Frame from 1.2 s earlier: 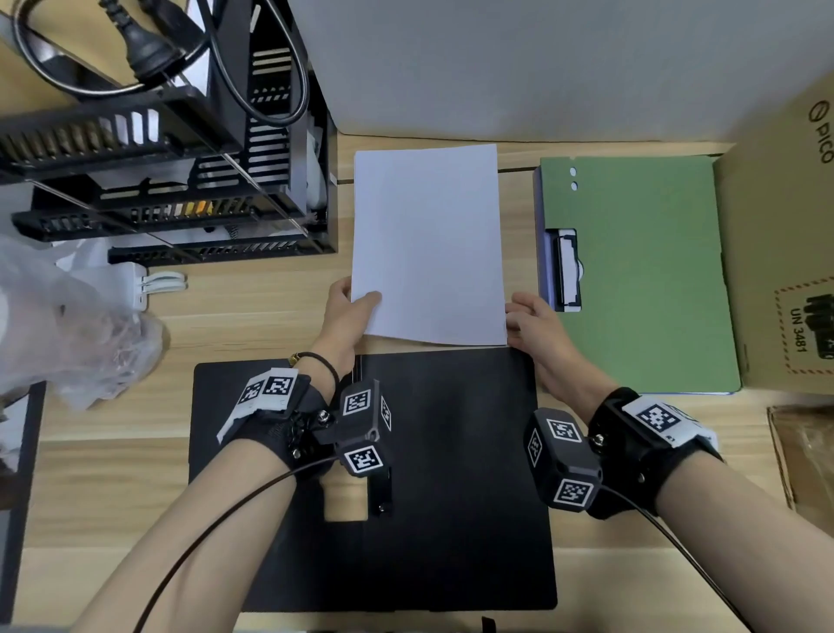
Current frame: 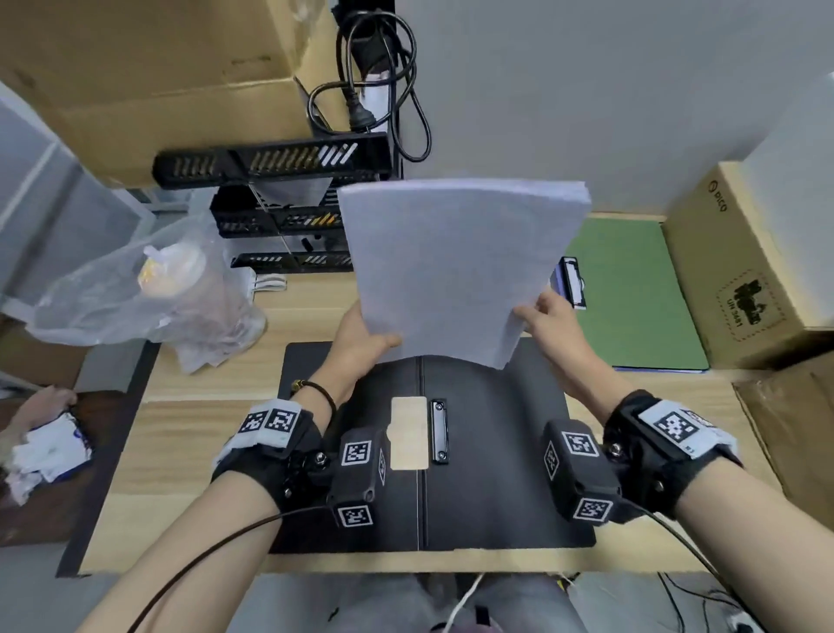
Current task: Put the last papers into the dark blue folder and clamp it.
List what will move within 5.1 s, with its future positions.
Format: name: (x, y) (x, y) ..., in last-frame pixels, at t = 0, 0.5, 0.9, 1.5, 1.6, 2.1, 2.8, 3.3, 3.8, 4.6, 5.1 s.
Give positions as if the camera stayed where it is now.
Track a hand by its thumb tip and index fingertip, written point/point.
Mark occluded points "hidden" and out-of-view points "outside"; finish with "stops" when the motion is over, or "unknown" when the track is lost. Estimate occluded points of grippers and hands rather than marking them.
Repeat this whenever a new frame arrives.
stack of white papers: (456, 270) (448, 341) (447, 335) (523, 435) (535, 443) (545, 445) (533, 440) (521, 429) (518, 427) (513, 433) (506, 432)
left hand: (401, 336)/(394, 302) (371, 345)/(382, 327) (367, 332)/(376, 334) (386, 409)/(388, 397) (403, 423)/(402, 410) (456, 427)/(437, 399) (449, 427)/(441, 393) (448, 429)/(424, 394) (449, 426)/(430, 401) (452, 428)/(427, 403) (400, 424)/(404, 406)
right hand: (515, 310)/(503, 291) (509, 365)/(495, 350) (520, 328)/(522, 339) (588, 425)/(580, 434) (596, 433)/(598, 443) (596, 436)/(594, 445) (585, 427)/(567, 426) (572, 411)/(564, 422) (567, 410)/(566, 422) (582, 428)/(571, 435) (564, 415)/(552, 401)

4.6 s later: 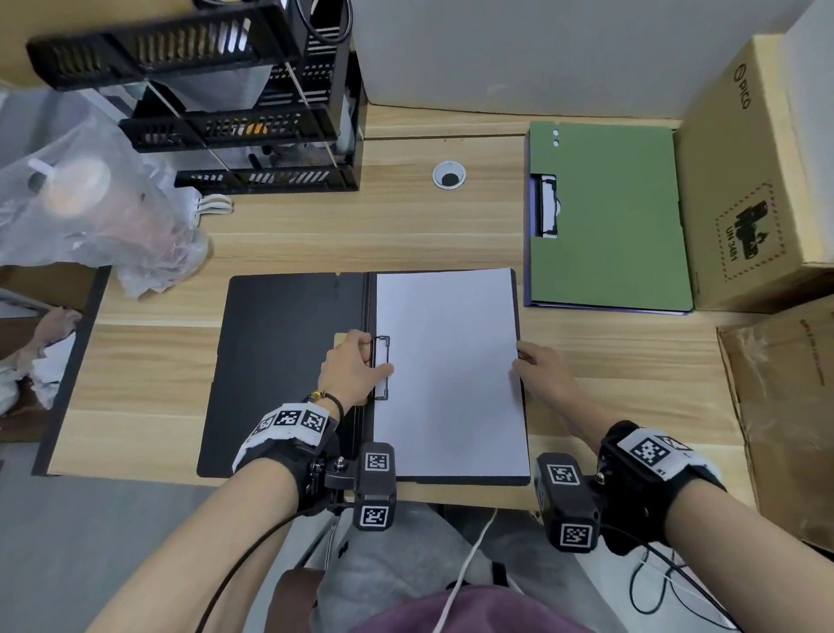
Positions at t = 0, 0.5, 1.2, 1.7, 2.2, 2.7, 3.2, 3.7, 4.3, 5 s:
dark blue clip folder: (366, 373) (362, 375) (366, 374) (234, 367) (355, 358) (379, 361) (375, 359) (420, 296) (562, 221) (612, 215)
left hand: (391, 364)/(369, 338) (333, 358)/(341, 340) (216, 413)/(212, 403) (148, 348)/(163, 319) (346, 375)/(369, 345) (294, 396)/(300, 378) (298, 403)/(305, 376) (341, 334)/(342, 305) (485, 263)/(484, 238) (546, 259)/(537, 234)
right hand: (525, 371)/(513, 377) (506, 356)/(499, 341) (390, 392)/(385, 377) (253, 327)/(261, 329) (424, 357)/(405, 326) (451, 446)/(435, 429) (446, 427)/(437, 422) (481, 368)/(469, 365) (613, 309)/(606, 302) (657, 303)/(638, 313)

